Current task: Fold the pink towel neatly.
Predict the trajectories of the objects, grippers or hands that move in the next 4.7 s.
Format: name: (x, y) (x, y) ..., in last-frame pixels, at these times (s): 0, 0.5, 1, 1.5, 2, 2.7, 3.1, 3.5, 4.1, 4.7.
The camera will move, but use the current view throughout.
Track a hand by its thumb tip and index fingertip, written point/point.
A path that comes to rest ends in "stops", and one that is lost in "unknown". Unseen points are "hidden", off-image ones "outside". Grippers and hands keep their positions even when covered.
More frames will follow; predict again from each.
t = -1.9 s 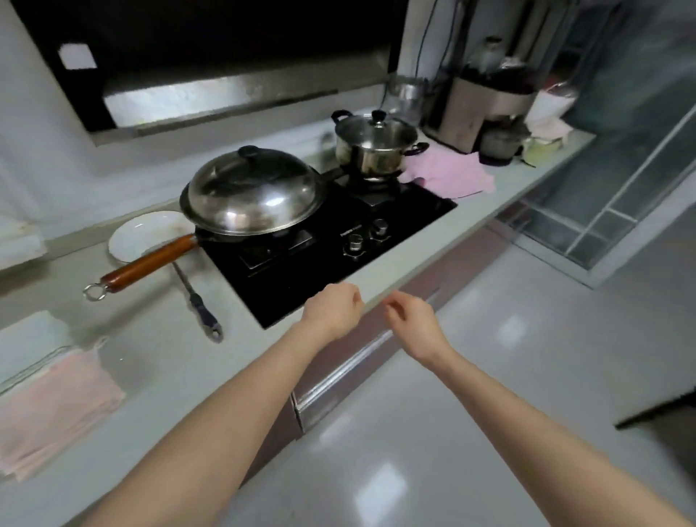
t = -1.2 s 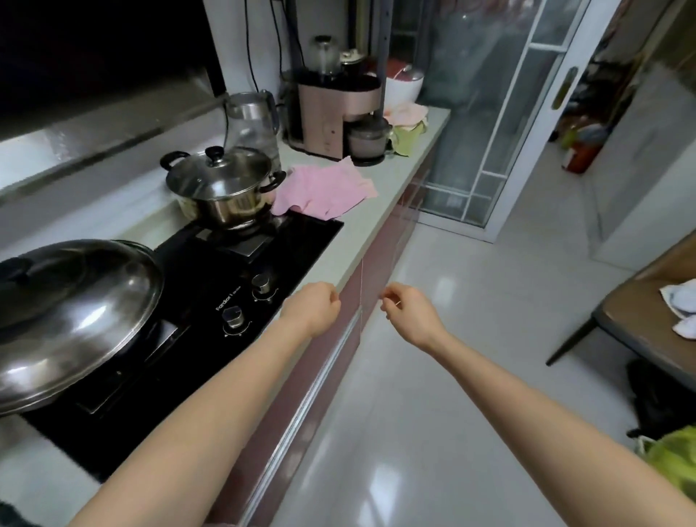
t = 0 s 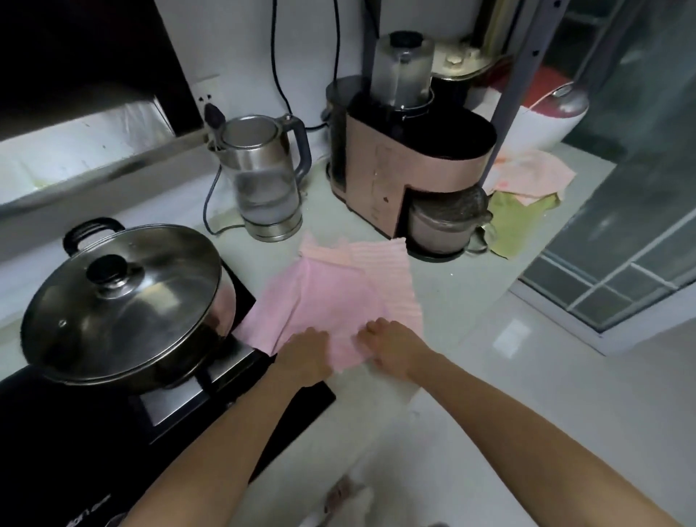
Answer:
smooth pink towel: (321, 306) (333, 310) (401, 316) (365, 246) (402, 364) (401, 381) (375, 379) (370, 377) (373, 358) (357, 367)
left hand: (326, 363)/(326, 341) (346, 353)/(342, 337) (361, 343)/(372, 344) (331, 269)/(304, 233) (375, 414)/(385, 433) (405, 459)/(398, 467) (312, 433)/(324, 443) (299, 418)/(307, 426) (294, 410)/(304, 411) (276, 418)/(278, 407)
right hand: (378, 348)/(365, 331) (390, 318)/(378, 319) (441, 280)/(458, 268) (421, 172)/(412, 176) (450, 314)/(460, 321) (430, 334)/(445, 333) (382, 311)/(375, 310) (367, 309)/(363, 313) (383, 293)/(384, 295) (364, 294)/(362, 298)

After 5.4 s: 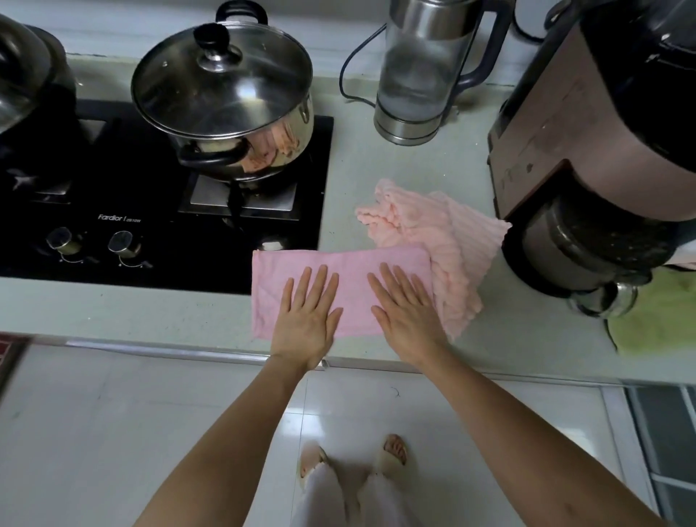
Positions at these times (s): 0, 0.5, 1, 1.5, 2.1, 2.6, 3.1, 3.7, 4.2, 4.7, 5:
smooth pink towel: (346, 290) (350, 292) (404, 313) (341, 313) (327, 307) (329, 311) (337, 311) (360, 316) (358, 341) (348, 368) (355, 356)
left hand: (337, 308)/(330, 283) (357, 319)/(340, 270) (395, 340)/(381, 285) (282, 283)/(312, 313) (274, 282)/(313, 308) (297, 303)/(296, 305) (292, 310)/(303, 323) (313, 262)/(310, 286) (311, 293)/(329, 292) (303, 280)/(311, 296) (301, 277)/(300, 289)
right hand: (375, 306)/(375, 280) (414, 274)/(413, 270) (469, 289)/(485, 308) (337, 308)/(336, 297) (313, 318)/(309, 310) (368, 336)/(360, 311) (373, 337)/(375, 317) (385, 360)/(379, 311) (384, 306)/(381, 286) (389, 306)/(401, 308) (397, 282)/(404, 271)

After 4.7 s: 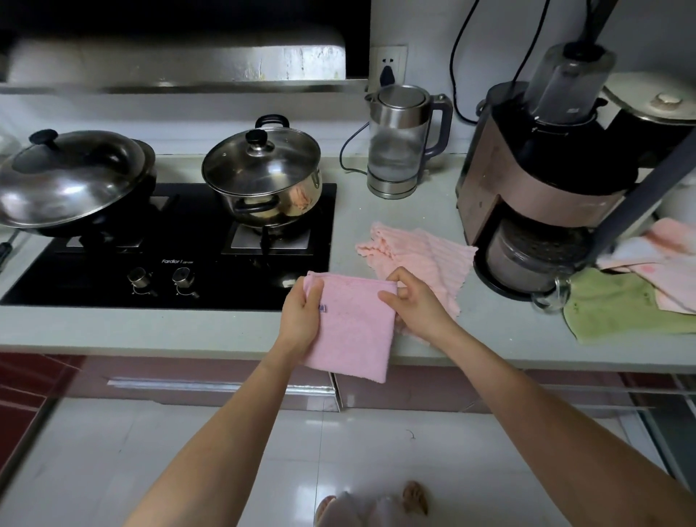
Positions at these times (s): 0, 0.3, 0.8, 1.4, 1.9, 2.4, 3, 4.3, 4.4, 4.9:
smooth pink towel: (351, 325) (357, 317) (352, 299) (365, 231) (399, 233) (398, 224) stops
ribbed peach-pink towel: (424, 262) (424, 262) (424, 262) (437, 302) (446, 310) (446, 312) (408, 301) (378, 322) (375, 318) (375, 293)
left hand: (319, 278)/(325, 291) (318, 272)/(317, 284) (328, 262)/(324, 270) (347, 205)/(343, 213) (384, 231)/(366, 218) (407, 253)/(399, 231) (360, 256)/(363, 265) (293, 262)/(280, 267) (283, 264)/(280, 267) (278, 255)/(296, 253)
right hand: (380, 293)/(388, 293) (385, 278)/(389, 271) (411, 250)/(407, 257) (426, 286)/(410, 270) (442, 303)/(425, 285) (441, 298)/(423, 281) (400, 275)/(403, 260) (460, 276)/(479, 278) (469, 272)/(481, 273) (480, 216)/(489, 232)

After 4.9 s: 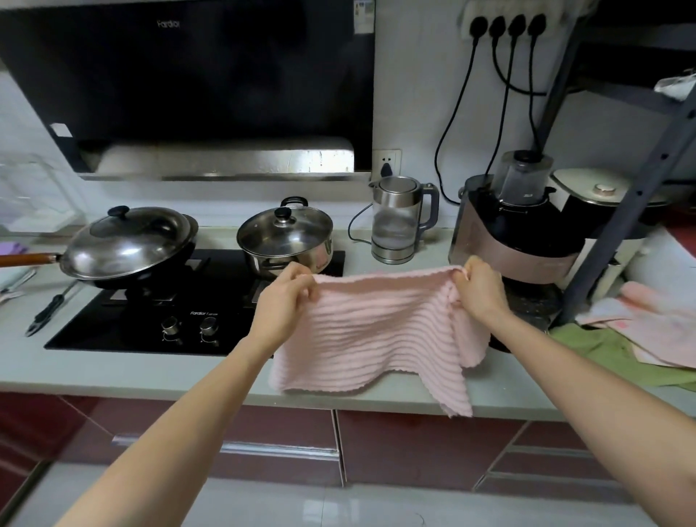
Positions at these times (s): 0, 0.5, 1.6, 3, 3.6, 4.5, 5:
ribbed peach-pink towel: (375, 329) (368, 319) (364, 310) (396, 335) (400, 354) (401, 353) (404, 346)
left hand: (299, 296)/(313, 294) (317, 293)/(326, 311) (307, 318)/(307, 330) (354, 346)/(346, 347) (351, 322)/(354, 330) (360, 298)/(361, 300) (375, 304)/(378, 306)
right hand: (457, 270)/(465, 282) (451, 245)/(458, 252) (337, 337)/(344, 332) (409, 351)/(420, 361) (438, 339)/(440, 345) (408, 303)/(410, 304) (405, 293)/(409, 294)

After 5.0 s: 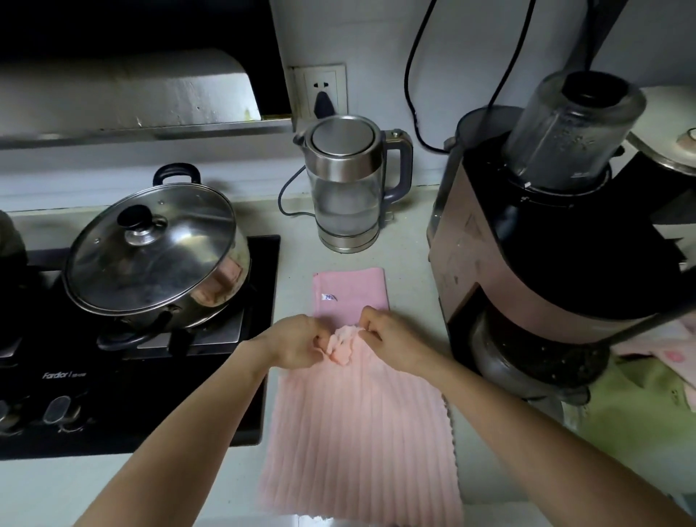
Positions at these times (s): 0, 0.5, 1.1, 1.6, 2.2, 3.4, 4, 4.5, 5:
ribbed peach-pink towel: (361, 429) (344, 467) outside outside outside outside (340, 524) (353, 442) (324, 380)
left hand: (318, 353)/(322, 356) (263, 386)/(244, 385) (215, 456)/(170, 474) (208, 430)/(161, 463) (155, 433)/(74, 523) (151, 461)/(136, 487) (163, 429)/(140, 470) (210, 373)/(206, 359) (239, 391)/(238, 373)
right hand: (362, 330)/(368, 333) (352, 419)/(362, 406) outside/(387, 517) outside/(272, 514) outside/(248, 522) (444, 491)/outside (477, 447)/(492, 479) (488, 378)/(481, 364) (461, 356)/(447, 371)

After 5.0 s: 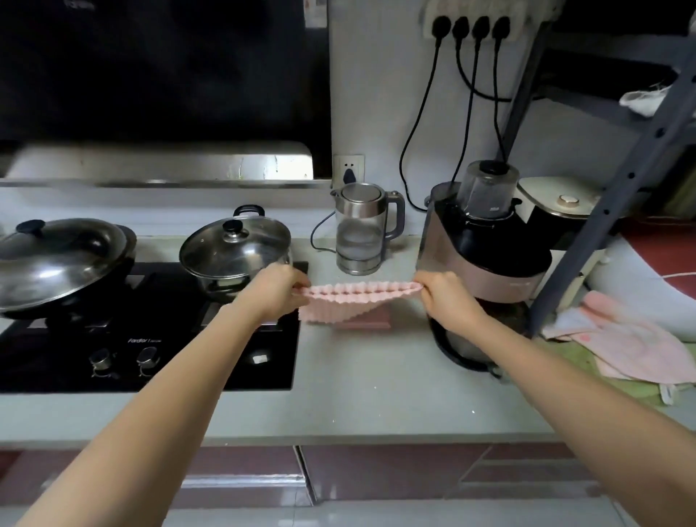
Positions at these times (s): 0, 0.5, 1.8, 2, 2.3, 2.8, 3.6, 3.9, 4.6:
ribbed peach-pink towel: (353, 299) (371, 415) (361, 393) (367, 391) (365, 392) (368, 388) (325, 387) (324, 392) (357, 356)
left hand: (308, 297)/(306, 291) (323, 465)/(315, 466) (348, 391)/(341, 372) (329, 381)/(315, 360) (371, 387)/(360, 364) (366, 375)/(357, 361) (275, 373)/(300, 395) (306, 364)/(304, 387) (330, 331)/(326, 343)
right hand: (430, 291)/(422, 298) (430, 455)/(442, 447) (366, 381)/(367, 368) (407, 375)/(409, 355) (418, 379)/(433, 379) (400, 375)/(406, 367) (300, 408)/(302, 388) (337, 380)/(332, 376) (372, 344)/(376, 337)

